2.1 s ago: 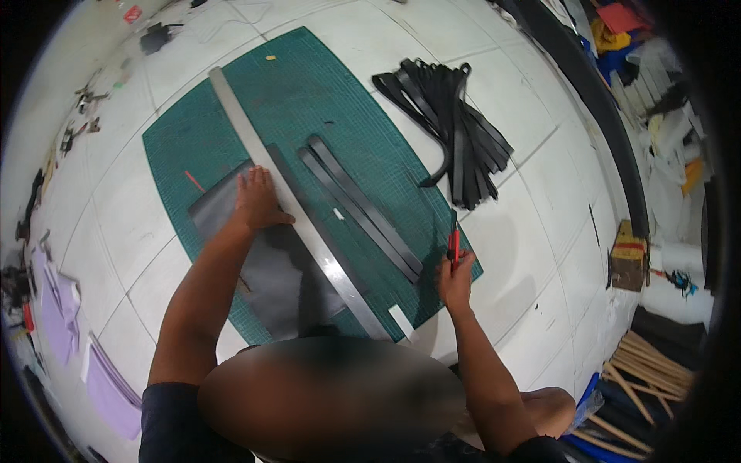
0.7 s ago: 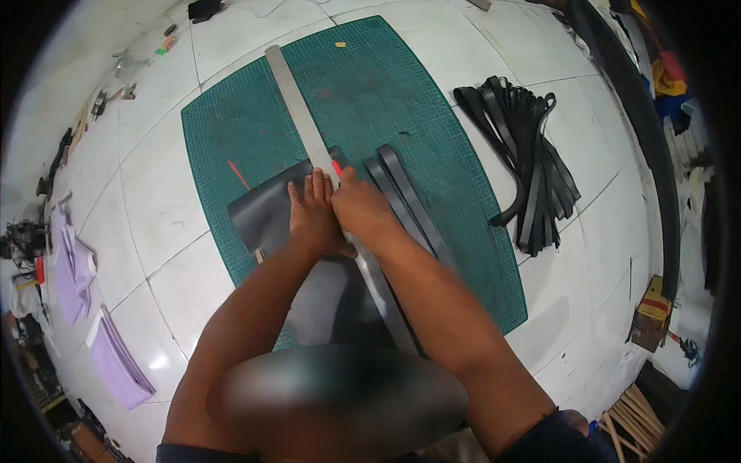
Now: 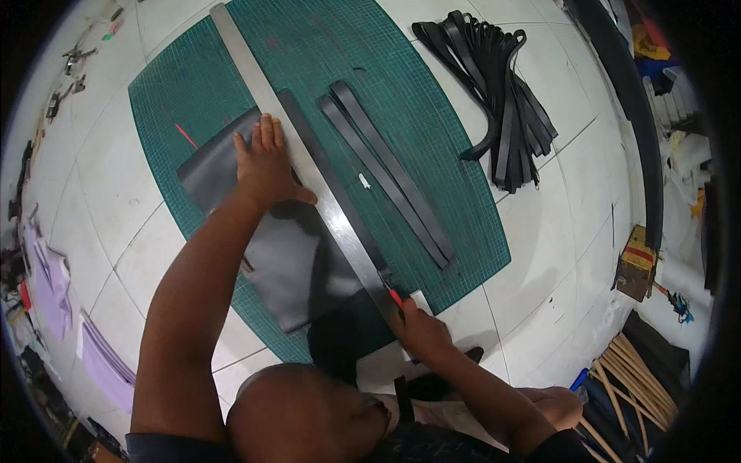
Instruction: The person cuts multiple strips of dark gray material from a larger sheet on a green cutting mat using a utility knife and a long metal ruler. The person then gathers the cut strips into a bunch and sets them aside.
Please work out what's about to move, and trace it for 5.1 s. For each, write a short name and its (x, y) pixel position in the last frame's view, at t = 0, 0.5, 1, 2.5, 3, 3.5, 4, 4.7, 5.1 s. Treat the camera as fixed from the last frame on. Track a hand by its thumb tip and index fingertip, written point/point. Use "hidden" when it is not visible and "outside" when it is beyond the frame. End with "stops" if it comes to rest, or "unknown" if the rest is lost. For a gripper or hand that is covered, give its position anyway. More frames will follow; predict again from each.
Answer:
red utility knife: (396, 299) (402, 269) (290, 110) (365, 199) (288, 109) (289, 112) (319, 168) (436, 300) (420, 310)
long metal ruler: (308, 176) (303, 172) (291, 162) (296, 164) (287, 162) (292, 165) (298, 170) (305, 172) (299, 163)
right hand: (395, 317)/(406, 310) (397, 292)/(413, 282) (286, 129)/(303, 124) (364, 226)/(382, 217) (284, 129)/(302, 128) (286, 131)/(304, 126) (322, 194)/(337, 183) (424, 321)/(439, 313) (409, 325)/(421, 314)

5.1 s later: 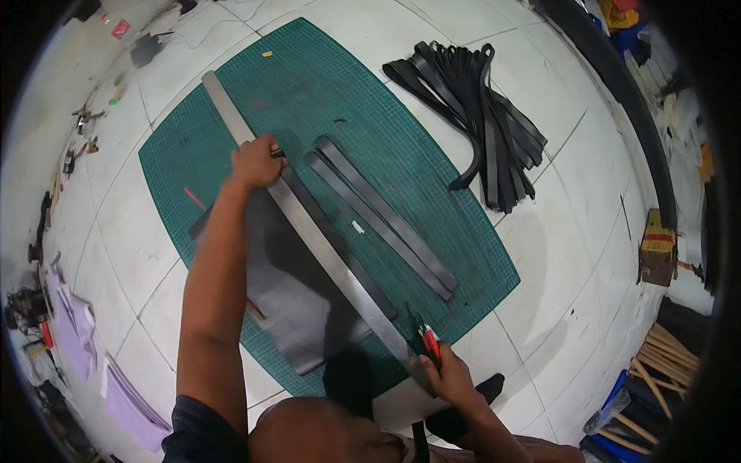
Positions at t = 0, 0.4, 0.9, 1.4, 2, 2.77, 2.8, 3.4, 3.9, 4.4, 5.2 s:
red utility knife: (432, 344) (397, 339) (322, 228) (331, 241) (417, 344) (390, 333) (391, 334) (388, 349) (440, 327) (379, 217) (289, 145)
long metal ruler: (298, 220) (298, 220) (292, 212) (293, 212) (296, 219) (299, 220) (298, 220) (286, 218) (286, 218) (277, 212) (274, 202)
white rectangular template card: (433, 341) (433, 341) (433, 341) (433, 341) (433, 341) (433, 341) (433, 341) (433, 341) (429, 337) (352, 251) (289, 188)
dark gray folded strip: (328, 231) (322, 223) (309, 206) (317, 214) (327, 221) stops
left hand: (282, 160)/(269, 150) (285, 157)/(272, 151) (288, 184)/(274, 144) (286, 183)/(279, 146) (282, 173)/(272, 145) (283, 190)/(259, 169) (286, 192)/(260, 171) (284, 204)/(259, 179) (279, 203)/(259, 180) (272, 205)/(260, 184) (275, 208)/(262, 184)
right hand: (422, 359)/(434, 348) (391, 356)/(403, 347) (329, 255)/(338, 245) (343, 269)/(349, 258) (418, 366)/(430, 357) (387, 354)/(400, 338) (388, 354)/(399, 338) (386, 362)/(394, 345) (429, 343)/(446, 334) (348, 243)/(369, 222) (278, 178)/(298, 158)

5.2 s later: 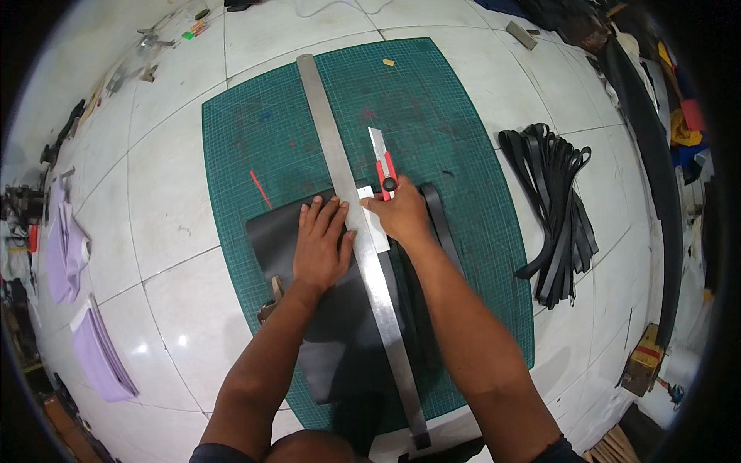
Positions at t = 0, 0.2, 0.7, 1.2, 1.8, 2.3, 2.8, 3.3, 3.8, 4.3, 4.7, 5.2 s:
red utility knife: (386, 172) (383, 173) (396, 173) (445, 378) (434, 367) (435, 368) (437, 368) (453, 360) (459, 354) (485, 339) (410, 267) (360, 200)
long metal ruler: (359, 233) (359, 233) (364, 252) (365, 274) (364, 278) (364, 277) (368, 277) (377, 241) (376, 233) (372, 272) (369, 264) (360, 259)
white rectangular template card: (374, 220) (373, 220) (375, 226) (427, 398) (422, 392) (422, 393) (422, 392) (429, 386) (431, 380) (449, 407) stops
left hand: (350, 233)/(346, 204) (350, 233)/(345, 205) (348, 231)/(344, 202) (350, 238)/(336, 196) (346, 273)/(336, 193) (347, 272)/(335, 194) (353, 274)/(338, 196) (373, 275)/(355, 193) (374, 275)/(360, 200) (362, 291)/(344, 205) (362, 294)/(344, 207) (362, 297)/(351, 213)
right hand: (363, 203)/(388, 189) (363, 203)/(386, 189) (369, 210)/(396, 196) (423, 387)/(437, 380) (415, 379)/(430, 370) (415, 379)/(429, 373) (417, 378)/(431, 369) (433, 371)/(444, 361) (440, 371)/(450, 358) (464, 350)/(475, 339) (402, 298)/(416, 280) (363, 227)/(373, 217)

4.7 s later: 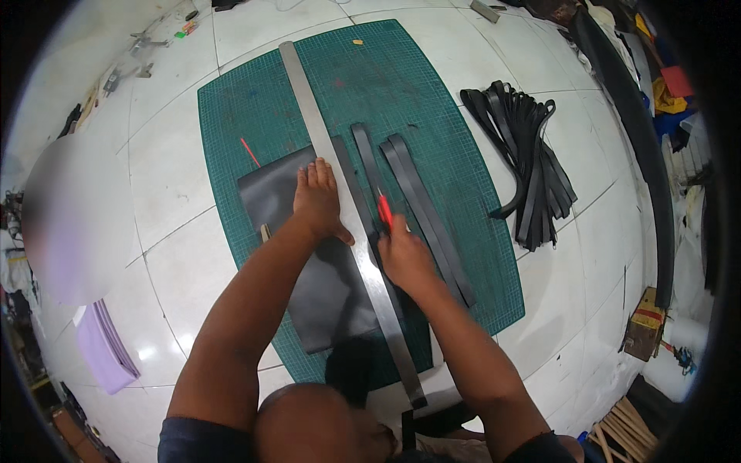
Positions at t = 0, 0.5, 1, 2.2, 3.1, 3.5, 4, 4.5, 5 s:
red utility knife: (386, 211) (336, 155) (361, 210) (341, 152) (416, 352) (413, 269) (340, 151) (344, 164) (413, 353)
right hand: (381, 240)/(393, 223) (340, 178)/(349, 170) (369, 236)/(373, 226) (344, 177)/(355, 171) (418, 370)/(425, 363) (415, 300)/(427, 287) (342, 179)/(354, 168) (349, 192)/(358, 180) (416, 371)/(425, 364)

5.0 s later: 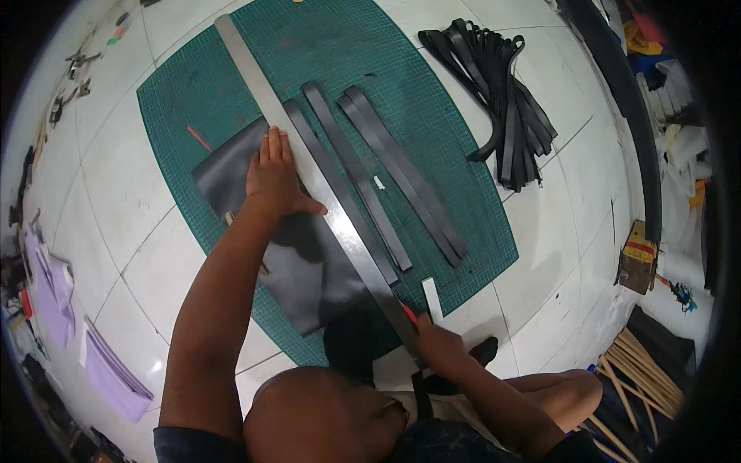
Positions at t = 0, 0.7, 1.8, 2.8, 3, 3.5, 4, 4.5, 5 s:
red utility knife: (410, 314) (434, 316) (386, 307) (384, 313) (385, 315) (386, 324) (389, 323) (394, 321) (429, 304)
long metal ruler: (314, 183) (303, 177) (302, 171) (297, 175) (298, 176) (302, 185) (300, 184) (300, 184) (301, 176)
left hand: (319, 214)/(281, 133) (292, 112)/(283, 99) (304, 155)/(271, 122) (299, 157)/(269, 126) stops
right hand: (416, 332)/(424, 324) (431, 337)/(440, 328) (381, 322)/(393, 302) (378, 326)/(389, 310) (380, 328)/(391, 310) (380, 330)/(392, 316) (379, 327)/(393, 318) (389, 322)/(401, 310) (424, 308)/(432, 294)

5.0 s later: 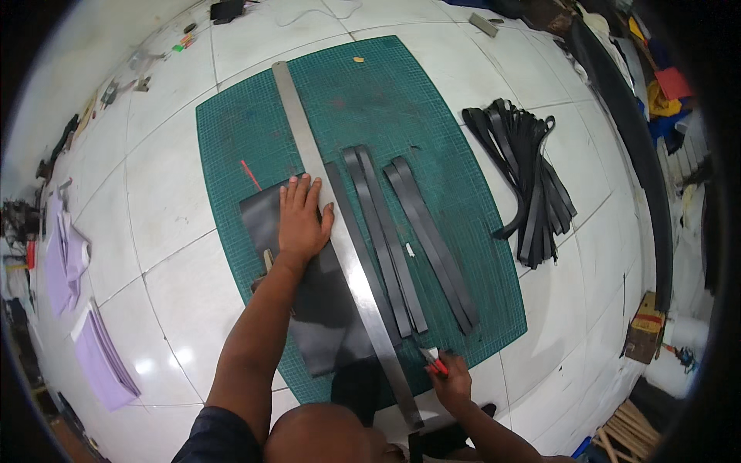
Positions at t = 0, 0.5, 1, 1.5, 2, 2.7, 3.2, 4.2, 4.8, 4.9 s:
red utility knife: (437, 366) (390, 203) (357, 165) (355, 168) (359, 166) (364, 169) (439, 333) (417, 343) (453, 332) (434, 294)
long metal ruler: (337, 229) (335, 217) (334, 210) (333, 211) (335, 210) (336, 217) (342, 243) (340, 249) (339, 243) (337, 240)
white rectangular template card: (432, 358) (371, 229) (344, 199) (342, 198) (345, 197) (348, 202) (421, 355) (404, 361) (438, 371) (438, 371)
left hand: (329, 205)/(317, 179) (329, 206)/(319, 181) (330, 208)/(321, 182) (329, 210)/(320, 184) (331, 209)/(322, 184) (330, 207)/(321, 182) (338, 229)/(314, 176) (327, 252)/(313, 175) stops
right hand: (432, 370)/(441, 357) (369, 220)/(379, 214) (339, 186)/(357, 183) (340, 188)/(358, 183) (339, 187)/(360, 183) (344, 191)/(364, 186) (415, 346)/(424, 338) (399, 354)/(412, 349) (434, 345)/(450, 337) (422, 313)/(438, 303)

